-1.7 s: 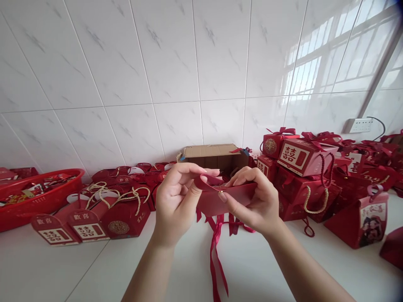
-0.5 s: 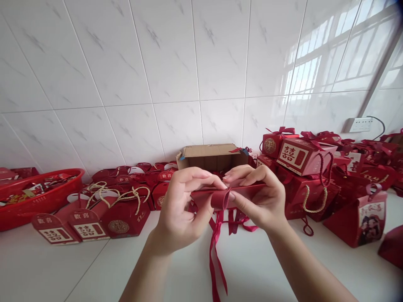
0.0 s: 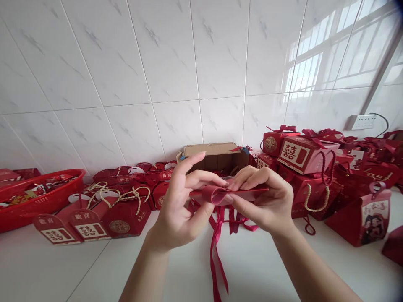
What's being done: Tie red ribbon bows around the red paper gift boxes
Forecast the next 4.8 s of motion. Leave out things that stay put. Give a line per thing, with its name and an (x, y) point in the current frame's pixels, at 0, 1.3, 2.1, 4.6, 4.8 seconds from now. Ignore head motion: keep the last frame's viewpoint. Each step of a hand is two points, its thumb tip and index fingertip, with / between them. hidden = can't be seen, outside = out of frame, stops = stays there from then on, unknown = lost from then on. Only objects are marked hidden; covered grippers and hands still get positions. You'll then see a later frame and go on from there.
triangular red gift box with loop tab: (227, 196) (392, 133) hidden hidden hidden
square red gift box with gold rope handle: (127, 216) (127, 216) (127, 216) (156, 236) (200, 257)
left hand: (215, 198)/(205, 156) (202, 194)/(169, 142) (211, 191)/(189, 145) (150, 243)/(151, 221) (188, 273)/(194, 230)
right hand: (229, 199)/(249, 196) outside unknown

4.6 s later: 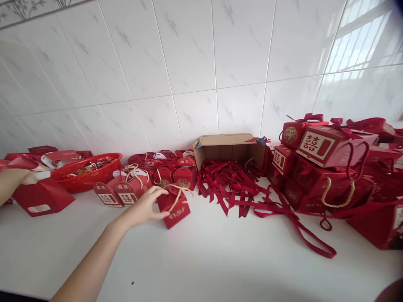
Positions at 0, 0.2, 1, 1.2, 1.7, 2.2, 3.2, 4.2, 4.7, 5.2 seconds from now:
square red gift box with gold rope handle: (174, 206) (208, 225) (228, 240) (228, 240) (230, 240) (230, 240) (227, 234) (236, 235) stops
red satin ribbon: hidden hidden (287, 249) (290, 249) (293, 249) (294, 249) (300, 196) (257, 236) (255, 238) (254, 237)
left hand: (169, 211)/(170, 195) (197, 236)/(204, 206) (213, 212)/(217, 205) (219, 235)/(225, 216) (226, 232)/(234, 218) (231, 214)/(233, 220) (220, 224)/(223, 209) (215, 207)/(217, 206) (215, 203)/(213, 214) (215, 203)/(213, 217)

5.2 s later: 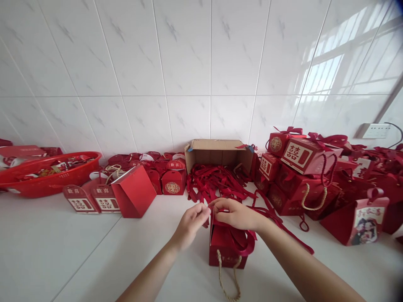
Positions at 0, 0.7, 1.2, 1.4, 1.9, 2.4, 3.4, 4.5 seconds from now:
red satin ribbon: (247, 242) (209, 221) (233, 223) (235, 222) (236, 224) (237, 223) (234, 222) (235, 189)
left hand: (210, 208)/(207, 222) (175, 231)/(170, 229) (214, 210)/(210, 229) (212, 217)/(202, 226) (205, 222)/(197, 223) (204, 242)/(206, 228) (199, 171)/(202, 167) (241, 175)/(235, 186)
right hand: (217, 217)/(219, 223) (233, 208)/(231, 208) (240, 226)/(247, 223) (247, 220)/(257, 231) (254, 222)/(256, 221) (258, 236)/(248, 233) (265, 182)/(268, 186) (240, 185)/(227, 178)

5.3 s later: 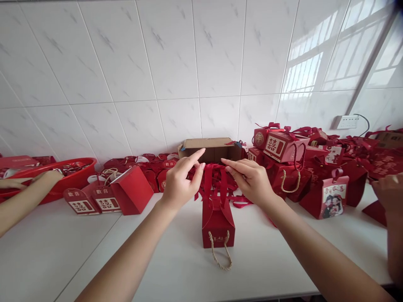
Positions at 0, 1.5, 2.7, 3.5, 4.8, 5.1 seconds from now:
red satin ribbon: (215, 180) (220, 212) (219, 204) (212, 207) stops
left hand: (203, 165)/(203, 149) (215, 212)/(199, 217) (216, 204)/(215, 198) (206, 205)/(197, 216) (210, 207)/(209, 207) (211, 206)/(210, 206)
right hand: (229, 168)/(220, 161) (229, 208)/(239, 218) (220, 208)/(218, 211) (217, 206)/(217, 208) (216, 211)/(212, 206) (216, 209)/(215, 214)

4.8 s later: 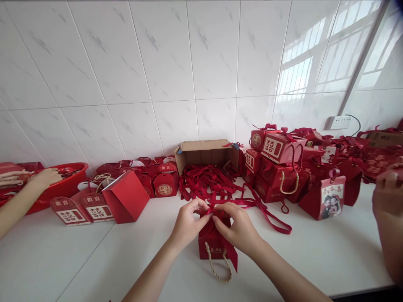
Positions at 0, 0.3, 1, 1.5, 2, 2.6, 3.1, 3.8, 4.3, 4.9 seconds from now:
square red gift box with gold rope handle: (215, 238) (215, 238) (213, 243) (212, 247) (212, 248) (211, 246) (212, 244) stops
red satin ribbon: (213, 214) (214, 213) (213, 217) (212, 218) (208, 225) (209, 230) (210, 228) (211, 228) stops
left hand: (209, 213)/(208, 214) (211, 212)/(209, 212) (208, 218)/(210, 220) (207, 219)/(210, 221) (202, 218)/(207, 223) (207, 232)/(202, 230) (209, 226)/(208, 229) (210, 222)/(207, 226) (205, 218)/(204, 222) (216, 216)/(205, 222)
right hand: (215, 217)/(211, 212) (215, 215)/(214, 220) (220, 216)/(214, 218) (214, 213)/(215, 201) (221, 223)/(202, 226) (221, 227)/(205, 237) (219, 228)/(205, 236) (221, 227)/(204, 237) (221, 228)/(205, 237) (220, 227)/(206, 240)

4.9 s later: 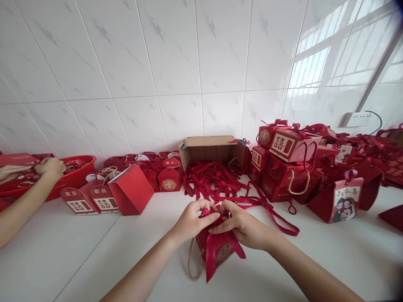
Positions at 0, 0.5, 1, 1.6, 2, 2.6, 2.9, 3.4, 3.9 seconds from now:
square red gift box with gold rope handle: (216, 241) (218, 243) (219, 244) (219, 244) (218, 244) (217, 247) stops
left hand: (219, 213)/(209, 219) (221, 222)/(202, 220) (221, 217)/(204, 223) (222, 218)/(211, 224) (222, 223)/(201, 221) (223, 222)/(200, 222) (223, 225)/(201, 223) (221, 216)/(204, 223) (205, 202)/(209, 219)
right hand: (223, 225)/(209, 237) (228, 214)/(225, 220) (226, 210)/(221, 200) (223, 207)/(228, 216) (227, 205)/(232, 216) (226, 207)/(231, 218) (226, 205)/(231, 217) (226, 205)/(229, 216) (235, 276)/(235, 208)

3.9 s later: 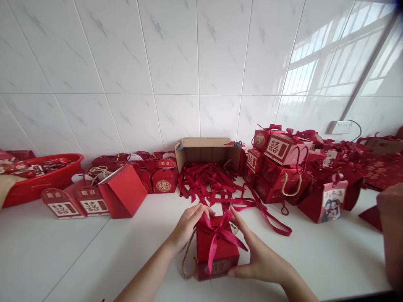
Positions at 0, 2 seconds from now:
square red gift box with gold rope handle: (217, 250) (305, 211)
red satin ribbon: (275, 222) (264, 236)
left hand: (204, 204)/(208, 221) (129, 189)/(108, 189)
right hand: (234, 278)/(233, 209) (278, 255)/(277, 255)

